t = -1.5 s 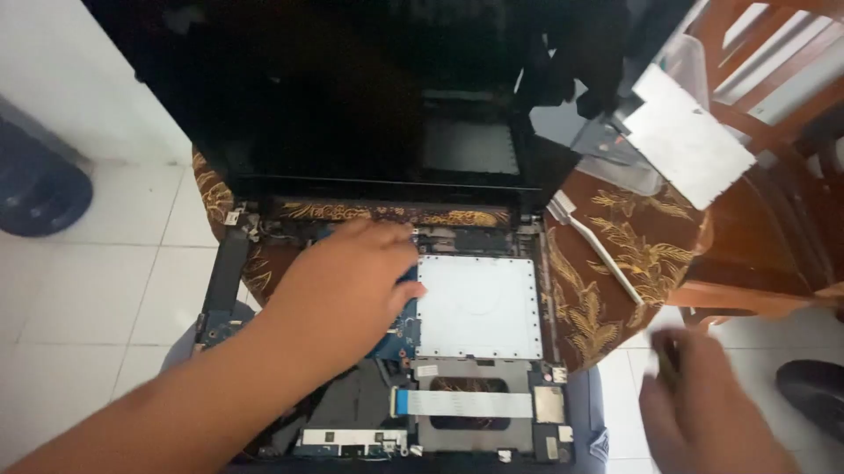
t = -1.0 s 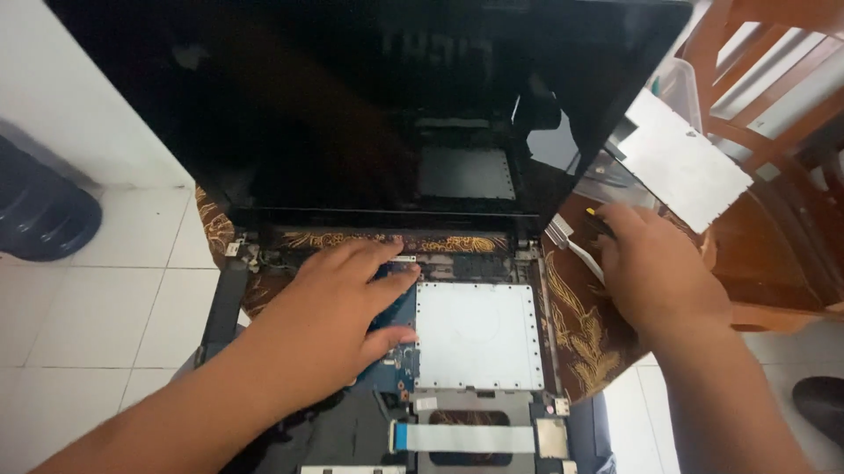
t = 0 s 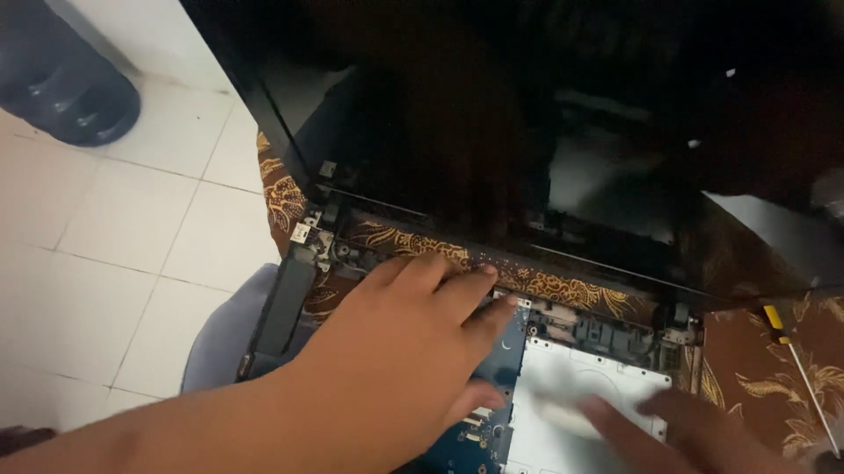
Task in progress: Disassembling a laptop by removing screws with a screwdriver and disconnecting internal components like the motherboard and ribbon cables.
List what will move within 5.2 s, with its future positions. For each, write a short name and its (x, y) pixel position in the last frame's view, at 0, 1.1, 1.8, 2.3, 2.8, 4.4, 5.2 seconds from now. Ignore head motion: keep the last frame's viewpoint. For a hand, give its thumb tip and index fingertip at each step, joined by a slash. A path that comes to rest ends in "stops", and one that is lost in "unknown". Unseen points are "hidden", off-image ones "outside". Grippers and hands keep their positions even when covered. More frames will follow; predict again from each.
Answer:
opened black laptop: (494, 283) (491, 284) (488, 280) (496, 286) (480, 309) (458, 299) (500, 282)
white toothbrush: (587, 424) (552, 352) (588, 400) (700, 386) (776, 377) stops
left hand: (496, 402)/(506, 299) (491, 411)/(498, 299) (484, 419)/(499, 301) (413, 444)/(377, 338) (409, 419)/(359, 372) (282, 281)/(284, 301) (278, 344)/(283, 314)
right hand: (600, 461)/(634, 407) outside/(562, 331) outside/(594, 371) unknown

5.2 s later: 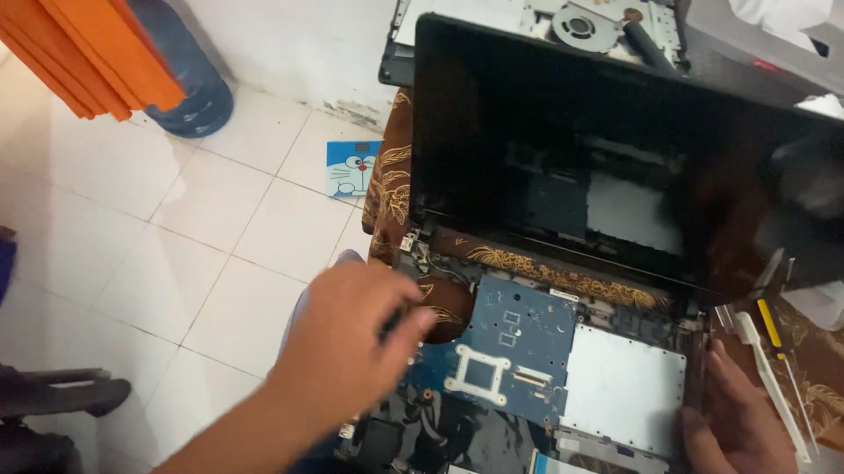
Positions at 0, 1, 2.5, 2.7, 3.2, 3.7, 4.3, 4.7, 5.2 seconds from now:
yellow and black screwdriver: (781, 355) (781, 355) (794, 347) (727, 321) (693, 309) (641, 300) (654, 316) (648, 312) (662, 316)
left hand: (428, 313)/(417, 296) (505, 368)/(480, 329) (521, 393)/(570, 320) (522, 391)/(569, 318) (522, 393)/(568, 313) (524, 390)/(570, 314) (608, 327)/(611, 338) (601, 323)/(604, 334) (604, 328)/(618, 330)
right hand: (688, 417)/(709, 359) (704, 426)/(711, 371) (717, 336)/outside (670, 329)/(829, 321) (649, 321)/(767, 306) (612, 326)/(693, 271) (676, 342)/(730, 312) (658, 330)/(729, 323) (717, 313)/(631, 325)

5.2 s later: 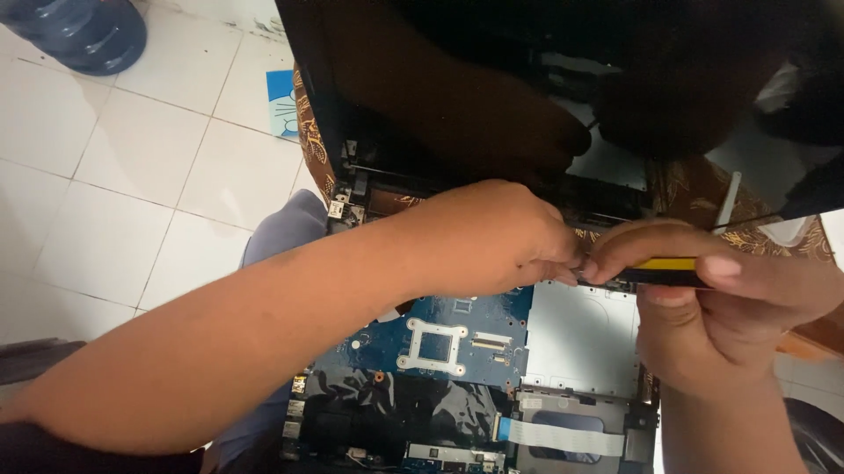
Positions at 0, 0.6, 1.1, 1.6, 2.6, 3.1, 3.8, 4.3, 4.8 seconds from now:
yellow and black screwdriver: (633, 270) (631, 264) (605, 294) (637, 284) (618, 303) (616, 279) (621, 278) (626, 277) (761, 403)
left hand: (567, 285)/(582, 284) (567, 274)/(541, 283) (559, 288)/(545, 298) (572, 297)/(543, 289) (589, 316)/(567, 306) (589, 297)/(575, 277) (575, 284)/(555, 282) (583, 288)/(576, 277) (503, 340)/(507, 282)
right hand: (695, 262)/(597, 279) (690, 256)/(686, 249) (650, 327)/(626, 290) (666, 312)/(677, 224) (666, 371)/(632, 336) (624, 349)/(596, 245) (717, 308)/(591, 274) (645, 306)/(610, 263) (827, 375)/(822, 350)

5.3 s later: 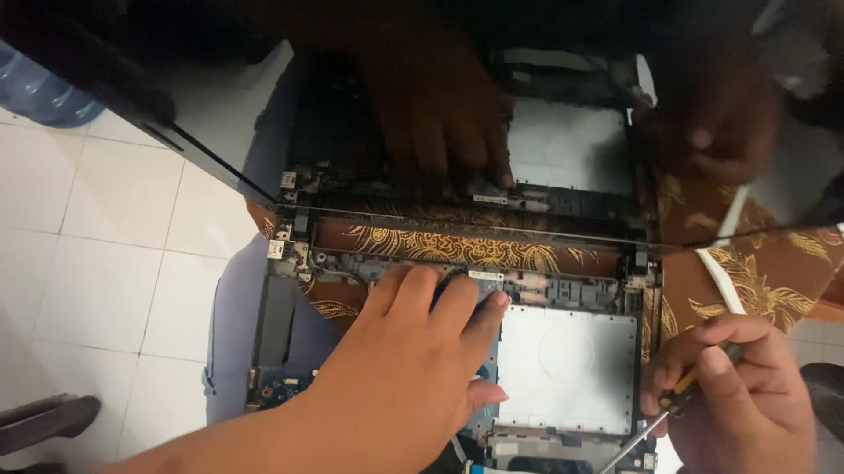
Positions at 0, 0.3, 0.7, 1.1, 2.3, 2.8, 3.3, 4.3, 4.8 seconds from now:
yellow and black screwdriver: (673, 404) (656, 382) (649, 380) (649, 384) (651, 385) (650, 385) (654, 394) stops
left hand: (499, 408)/(494, 301) (480, 396)/(492, 302) (483, 398)/(494, 304) (492, 387)/(494, 299) (477, 365)/(489, 288) (450, 407)/(465, 340) (470, 371)/(488, 365) (490, 438)/(490, 438) (507, 445)/(506, 439)
right hand: (707, 357)/(700, 341) (687, 337)/(680, 327) (681, 334)/(674, 326) (684, 336)/(677, 329) (691, 340)/(681, 329) (693, 342)/(678, 332) (690, 348)/(678, 336) (683, 342)/(671, 336) (678, 345)/(669, 340)

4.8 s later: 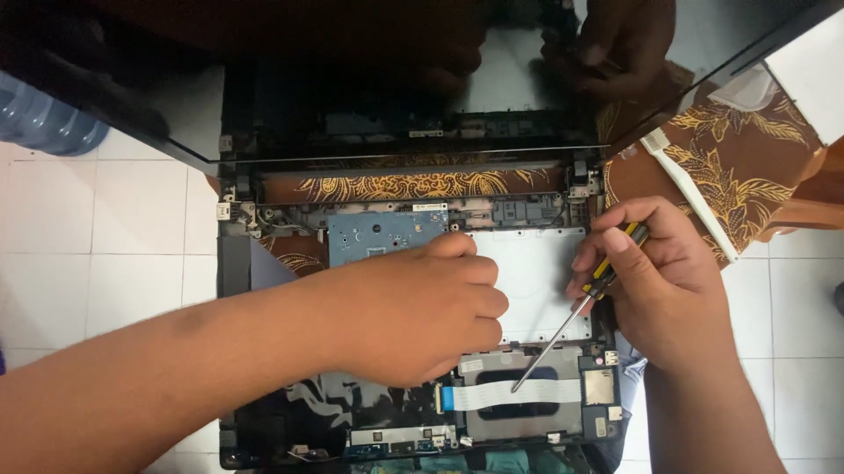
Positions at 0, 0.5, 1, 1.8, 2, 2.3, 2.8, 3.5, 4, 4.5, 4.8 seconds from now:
yellow and black screwdriver: (591, 290) (592, 293) (593, 292) (600, 292) (601, 294) (598, 293) (598, 289) (611, 281) (617, 270) (607, 285) (602, 289)
left hand: (460, 355)/(461, 351) (431, 358)/(451, 351) (408, 391)/(426, 395) (409, 403)/(436, 391) (403, 392)/(411, 395) (406, 423)/(415, 409) (400, 437)/(404, 412) (391, 467)/(399, 442) (386, 462)/(397, 446) (396, 453)/(378, 399) (363, 421)/(366, 386)
right hand: (610, 234)/(604, 232) (611, 235)/(602, 233) (612, 233)/(605, 232) (622, 235)/(612, 231) (624, 237)/(612, 230) (619, 237)/(610, 230) (617, 233)/(611, 222) (629, 223)/(616, 221) (638, 218)/(628, 212) (620, 230)/(620, 232) (617, 235)/(614, 236)

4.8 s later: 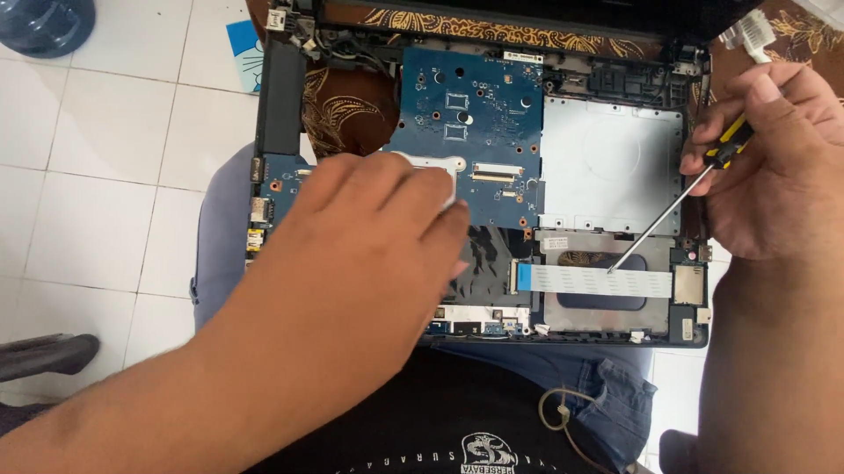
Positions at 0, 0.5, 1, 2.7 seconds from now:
left hand: (443, 260)/(448, 220) (416, 273)/(394, 237) (433, 278)/(396, 226) (390, 326)/(352, 239)

